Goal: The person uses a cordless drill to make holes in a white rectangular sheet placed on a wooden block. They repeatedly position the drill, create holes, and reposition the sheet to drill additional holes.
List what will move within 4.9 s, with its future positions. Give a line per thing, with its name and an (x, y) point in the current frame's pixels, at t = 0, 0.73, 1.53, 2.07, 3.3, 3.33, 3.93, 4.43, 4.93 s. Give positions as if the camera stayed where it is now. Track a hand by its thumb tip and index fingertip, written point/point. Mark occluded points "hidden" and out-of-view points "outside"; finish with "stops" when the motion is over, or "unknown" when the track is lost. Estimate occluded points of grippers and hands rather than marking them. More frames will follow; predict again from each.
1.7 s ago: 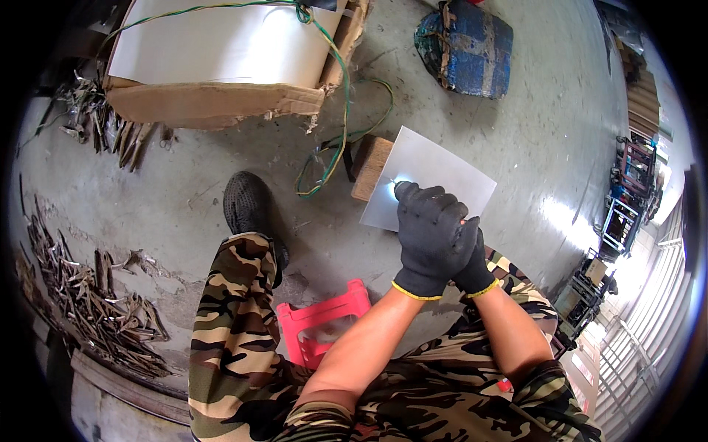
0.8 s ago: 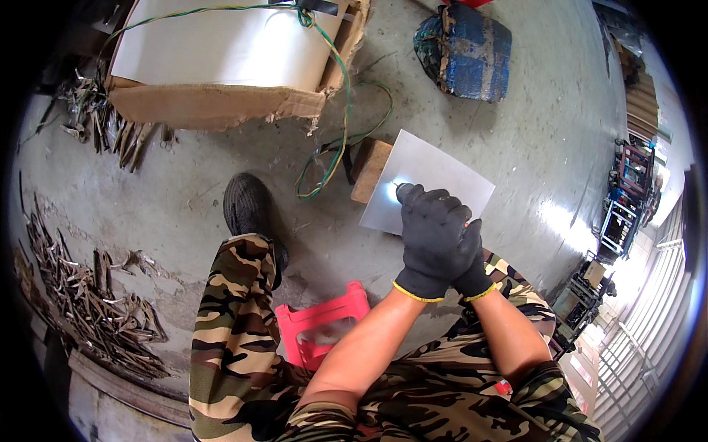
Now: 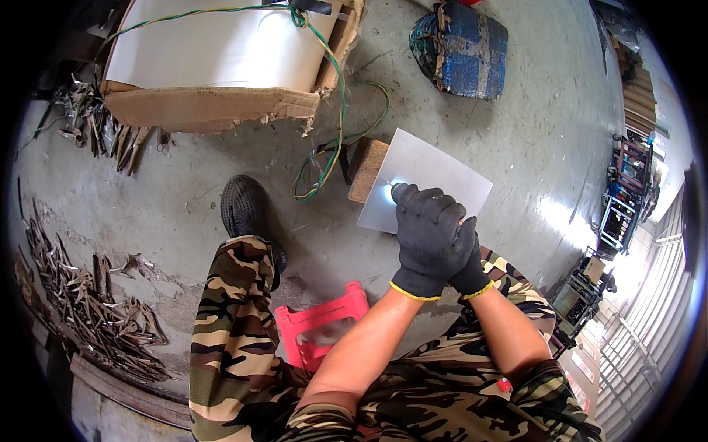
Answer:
orange cordless drill: (423, 208) (422, 205) (439, 190) (438, 188) (438, 188) (439, 189) (430, 195) (503, 210) (488, 219)
white rectangular sheet: (428, 183) (428, 183) (428, 183) (428, 183) (428, 183) (428, 183) (428, 183) (422, 200) (441, 229)
left hand: (468, 220)/(462, 214) (467, 212)/(459, 206) (467, 190)/(456, 188) (470, 187)/(457, 183) (469, 187)/(456, 187) (467, 187)/(455, 187) (418, 191)/(394, 179) (382, 215)/(342, 207) (313, 210)/(326, 206)
right hand: (424, 245)/(429, 231) (428, 239)/(433, 222) (443, 223)/(448, 203) (445, 215)/(451, 195) (439, 217)/(444, 194) (438, 216)/(444, 194) (430, 226)/(439, 211) (480, 240)/(483, 217) (477, 254)/(481, 234)

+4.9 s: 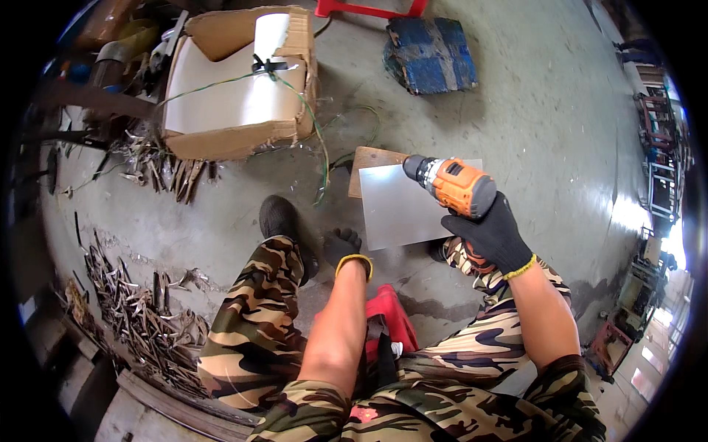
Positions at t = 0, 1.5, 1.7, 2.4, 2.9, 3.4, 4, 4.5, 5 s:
orange cordless drill: (457, 187) (444, 209) (428, 213) (422, 216) (412, 206) (414, 192) (416, 188) (414, 188) (418, 197)
left hand: (340, 225)/(351, 221) (402, 220)/(380, 224) (399, 220)/(379, 226) (400, 221)/(383, 227) (403, 219)/(386, 225) (407, 216)/(391, 222) stops
right hand: (453, 219)/(457, 203) (438, 234)/(443, 219) (422, 239)/(428, 225) (421, 238)/(425, 224) (429, 221)/(428, 214) (429, 203)/(432, 195) (430, 202)/(430, 191) (429, 201)/(430, 189) (427, 214)/(430, 206)

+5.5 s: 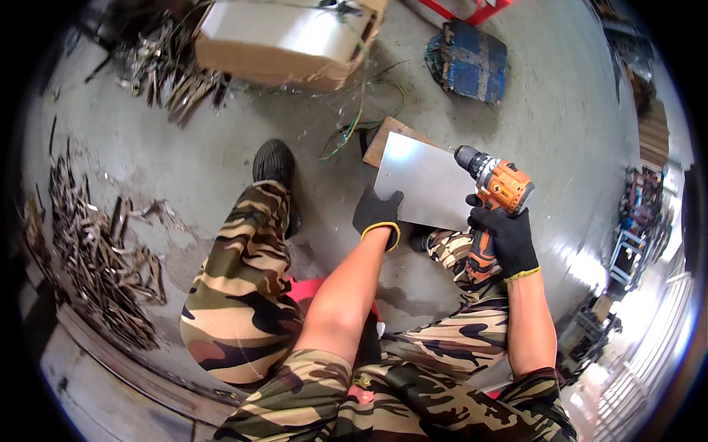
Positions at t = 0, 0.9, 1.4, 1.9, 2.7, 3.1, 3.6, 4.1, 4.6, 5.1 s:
orange cordless drill: (499, 186) (555, 196) (534, 200) (411, 189) (441, 170) (515, 144) (564, 202) (565, 186) (517, 163) (463, 168)
left hand: (402, 194)/(377, 194) (333, 217)/(327, 212) (310, 143)/(300, 120) (331, 144)/(325, 129) (311, 247)/(308, 243) (322, 218)/(313, 211) (326, 206)/(316, 198) (354, 201)/(335, 193) (363, 172)/(358, 183) (384, 161)/(367, 161)
right hand: (477, 213)/(480, 190) (527, 208)/(530, 187) (506, 218)/(502, 195) (392, 216)/(385, 204) (430, 197)/(418, 188) (493, 152)/(486, 140) (550, 201)/(543, 183) (546, 185)/(538, 173) (492, 187)/(492, 169) (453, 196)/(462, 184)

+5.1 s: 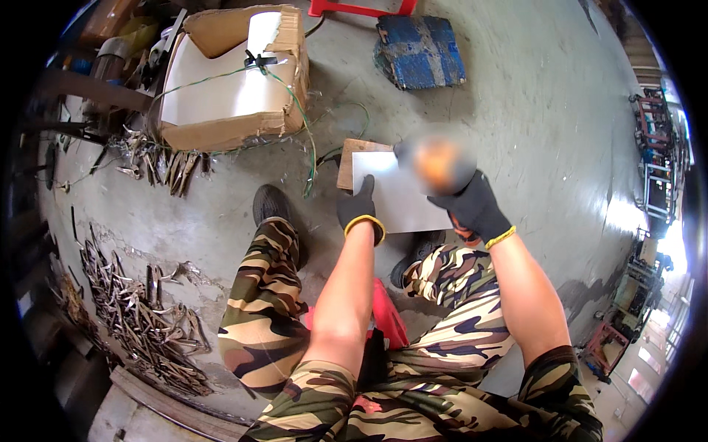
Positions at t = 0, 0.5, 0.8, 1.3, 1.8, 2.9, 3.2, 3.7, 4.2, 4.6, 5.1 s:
orange cordless drill: (438, 165) (422, 185) (420, 187) (416, 190) (419, 191) (408, 177) (416, 169) (399, 172) (395, 171) (394, 171) (401, 171)
white rectangular sheet: (405, 193) (420, 199) stops
left hand: (372, 179)/(360, 183) (381, 183)/(364, 192) (384, 180)/(365, 192) (382, 183)/(368, 190) (382, 184)/(370, 188) (407, 165)/(383, 155) (428, 156)/(421, 155) (425, 162)/(421, 165) (427, 161)/(423, 166) (426, 159)/(421, 166) (433, 157)/(425, 162)
right hand: (435, 197)/(443, 181) (418, 210)/(422, 193) (415, 213)/(420, 197) (411, 212)/(418, 198) (413, 213)/(420, 198) (414, 202)/(419, 190) (426, 202)/(427, 177) (381, 191)/(390, 183) (373, 194)/(382, 187) (372, 188)/(381, 185) (385, 187)/(394, 188)

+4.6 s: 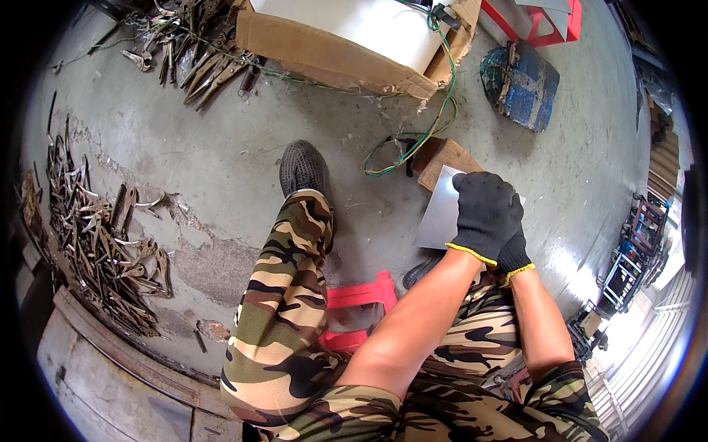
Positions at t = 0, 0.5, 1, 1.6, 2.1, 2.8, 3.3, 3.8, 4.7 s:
orange cordless drill: (485, 196) (485, 195) (485, 194) (485, 193) (484, 195) (462, 222) (467, 222) stops
white rectangular sheet: (467, 213) (467, 213) (467, 213) (467, 213) (467, 213) (477, 222) (478, 226) stops
left hand: (513, 198)/(506, 201) (518, 199)/(506, 198) (512, 196)/(506, 198) (512, 195)/(505, 197) (505, 185)/(494, 178) (440, 215)/(429, 214) stops
right hand: (462, 204)/(470, 204) (466, 204)/(472, 209) (464, 204)/(472, 204) (469, 201)/(475, 196) (472, 224)/(479, 207) (461, 243)/(465, 234) stops

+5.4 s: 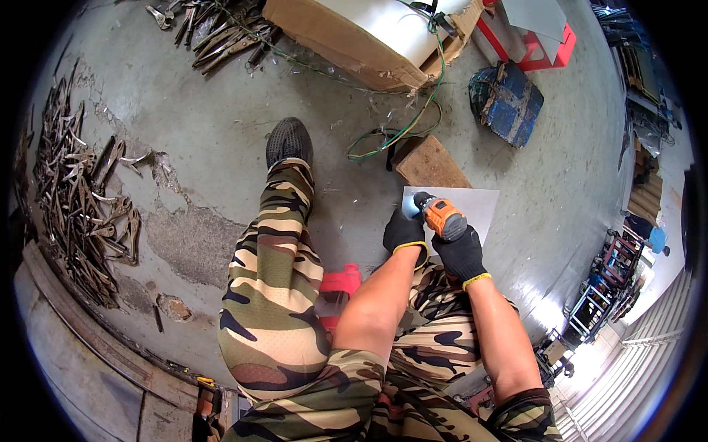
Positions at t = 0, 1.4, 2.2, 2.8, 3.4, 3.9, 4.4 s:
orange cordless drill: (444, 218) (547, 257) (520, 249) (517, 239) (514, 240) (490, 229) (460, 224)
white rectangular sheet: (449, 222) (500, 238) (497, 211) (509, 200) (497, 198) (499, 195) (473, 185)
left hand: (420, 214)/(407, 213) (380, 225)/(368, 214) (392, 193)/(387, 189) (408, 187)/(399, 180) (402, 167)/(399, 165) (411, 196)/(407, 194) (417, 191)/(411, 196)
right hand: (438, 236)/(443, 231) (520, 269)/(526, 247) (493, 266)/(501, 241) (488, 258)/(496, 234) (489, 255)/(495, 232) (472, 245)/(476, 230) (445, 241)/(454, 227)

